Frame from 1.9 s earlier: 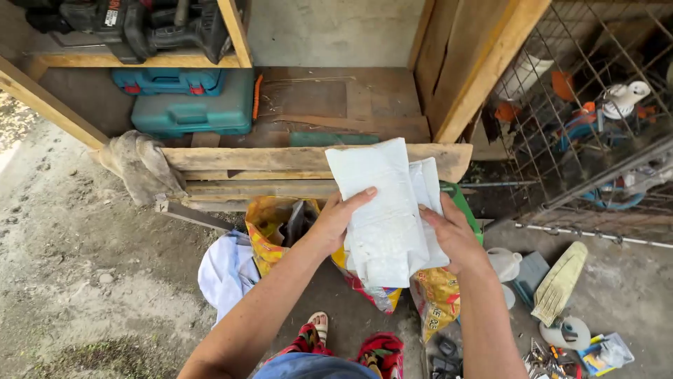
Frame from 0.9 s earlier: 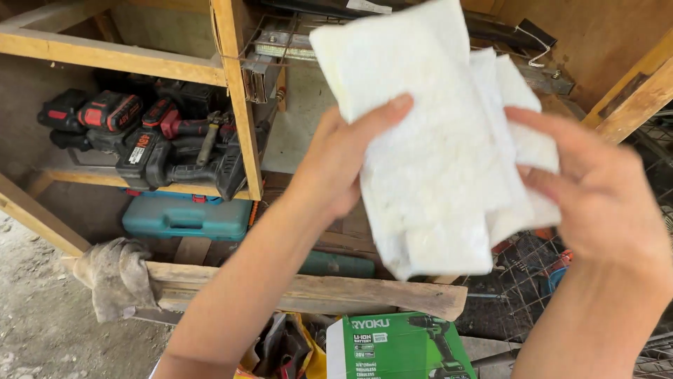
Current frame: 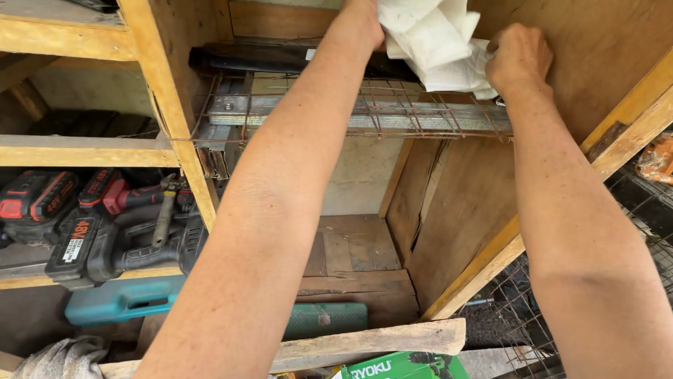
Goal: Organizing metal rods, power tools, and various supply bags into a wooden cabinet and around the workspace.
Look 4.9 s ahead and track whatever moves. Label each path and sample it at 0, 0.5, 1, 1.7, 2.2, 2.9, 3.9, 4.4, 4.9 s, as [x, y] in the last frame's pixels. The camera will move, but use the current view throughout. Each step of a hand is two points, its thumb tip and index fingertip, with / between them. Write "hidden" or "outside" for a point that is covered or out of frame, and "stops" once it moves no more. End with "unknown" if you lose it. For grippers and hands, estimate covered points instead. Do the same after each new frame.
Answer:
folded white woven bag: [426, 26] [452, 41] [454, 44] [477, 44] [471, 48] [461, 46] hidden hidden hidden
small folded white bag: [461, 26] [493, 35] [489, 55] [466, 72] [469, 70] [421, 61] hidden hidden hidden
flat folded white bag: [471, 72] [439, 86] [444, 88] [462, 94] [473, 89] [462, 90] hidden hidden hidden
left hand: outside/[406, 12] outside/[408, 14] [416, 14]/[415, 26] [444, 85]/[442, 65] [453, 99]/[440, 54] [463, 91]/[453, 60] unknown
right hand: [503, 60]/[496, 43] [488, 74]/[491, 62] [481, 96]/[483, 74] [520, 71]/[505, 34] [512, 72]/[507, 48] [500, 73]/[497, 55] unknown

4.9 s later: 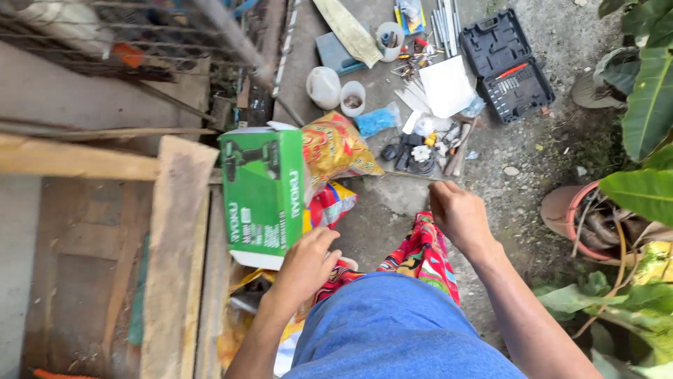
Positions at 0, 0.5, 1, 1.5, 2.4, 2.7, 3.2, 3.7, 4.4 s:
white plastic mailer bag: [447, 86] [447, 86] [447, 86] [459, 79] [453, 99] [448, 93] [453, 48] [392, 18] outside
left hand: [339, 252]/[336, 234] [456, 185]/[452, 173] [465, 136]/[463, 126] [453, 126]/[450, 116] [453, 105]/[444, 104] [446, 104]/[435, 100] [446, 43]/[428, 11] [384, 35]/outside unknown
right hand: [432, 197]/[433, 192] [488, 151]/[488, 151] [474, 120]/[473, 111] [473, 107]/[473, 101] [466, 118]/[458, 97] [464, 117]/[452, 91] [470, 46]/[462, 42] [426, 17]/outside outside

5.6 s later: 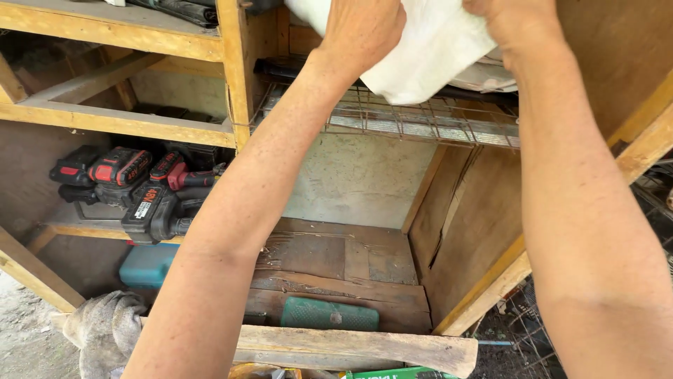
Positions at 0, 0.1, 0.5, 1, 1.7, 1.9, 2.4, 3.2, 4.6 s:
white plastic mailer bag: [421, 42] [421, 33] [312, 68] [288, 74] [295, 75] [358, 75] hidden hidden hidden
right hand: [465, 5]/outside [458, 12]/outside [372, 63]/[369, 65] [328, 83]/[345, 75] [385, 101]/[390, 78] [477, 193]/[490, 173] outside outside outside

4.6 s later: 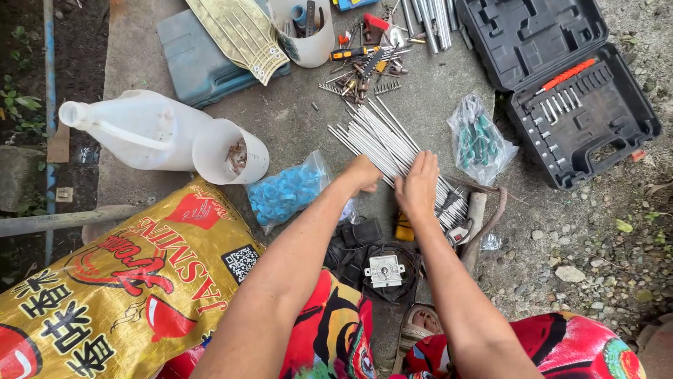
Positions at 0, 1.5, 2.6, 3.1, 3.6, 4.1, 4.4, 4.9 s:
bundle of thin metal rods: [389, 149] [394, 159] [371, 154] [366, 154] [360, 149] [351, 136] [342, 124] [351, 152]
left hand: [381, 173]/[379, 175] [363, 95]/[367, 121] [342, 133]/[361, 142] [351, 144]/[361, 147] [375, 142]/[373, 147] [337, 99]/[348, 127] [335, 84]/[347, 112] [357, 141]/[360, 150]
right hand: [399, 176]/[421, 153] [437, 184]/[443, 181] [393, 182]/[404, 159] [395, 176]/[397, 169] [388, 154]/[388, 155] [407, 190]/[411, 180] [381, 194]/[394, 175] [395, 177]/[398, 169]

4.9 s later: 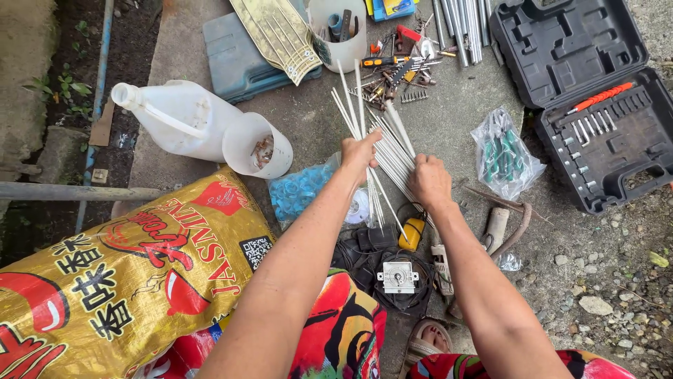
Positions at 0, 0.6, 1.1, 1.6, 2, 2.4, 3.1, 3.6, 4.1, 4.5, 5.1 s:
bundle of thin metal rods: [373, 142] [385, 77] [347, 109] [286, 125] hidden hidden hidden hidden hidden hidden hidden
left hand: [381, 130]/[383, 140] [399, 90]/[393, 107] [369, 104]/[356, 131] [255, 72]/[274, 76] unknown
right hand: [415, 171]/[419, 163] [361, 144]/[360, 126] [338, 145]/[336, 133] [325, 167]/[335, 183] outside unknown

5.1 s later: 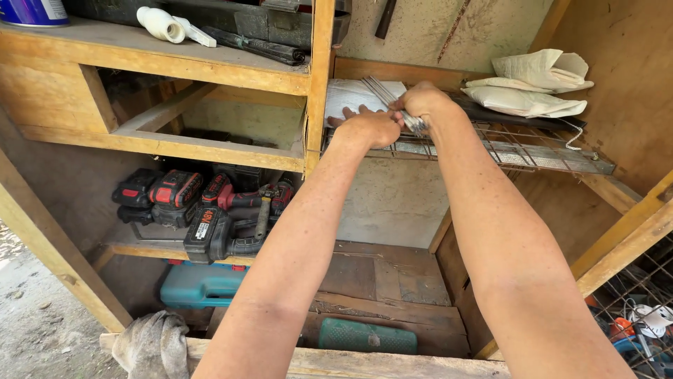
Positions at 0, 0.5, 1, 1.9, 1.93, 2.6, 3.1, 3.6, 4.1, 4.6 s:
folded white woven bag: [542, 68] [542, 68] [542, 68] [495, 84] [495, 79] [323, 98] [312, 114] stops
small folded white bag: [505, 84] [505, 84] [505, 84] [505, 84] [505, 84] [505, 84] [505, 84] [458, 83] [307, 92] [310, 96]
white plastic mailer bag: [357, 100] [369, 106] [412, 111] [414, 125] stops
bundle of thin metal rods: [394, 103] [455, 103] [469, 82] [418, 140] [419, 139] [414, 146] [410, 152] [415, 149] [422, 188] [412, 183]
left hand: [398, 119]/[387, 107] [396, 109]/[400, 103] [462, 97]/[459, 108] [421, 127]/[425, 129] [422, 127]/[426, 131] [429, 125]/[432, 127] [417, 142]/[415, 139] [422, 142]/[413, 133] [429, 139]/[430, 143] [431, 136]/[430, 146]
right hand: [395, 99]/[391, 104] [460, 102]/[450, 108] [475, 116]/[477, 109] [509, 100]/[513, 86] [511, 95]/[513, 82] [341, 119]/[347, 96] [433, 87]/[432, 80] [479, 76]/[481, 74] [313, 131]/[326, 111] [327, 106]/[337, 86]

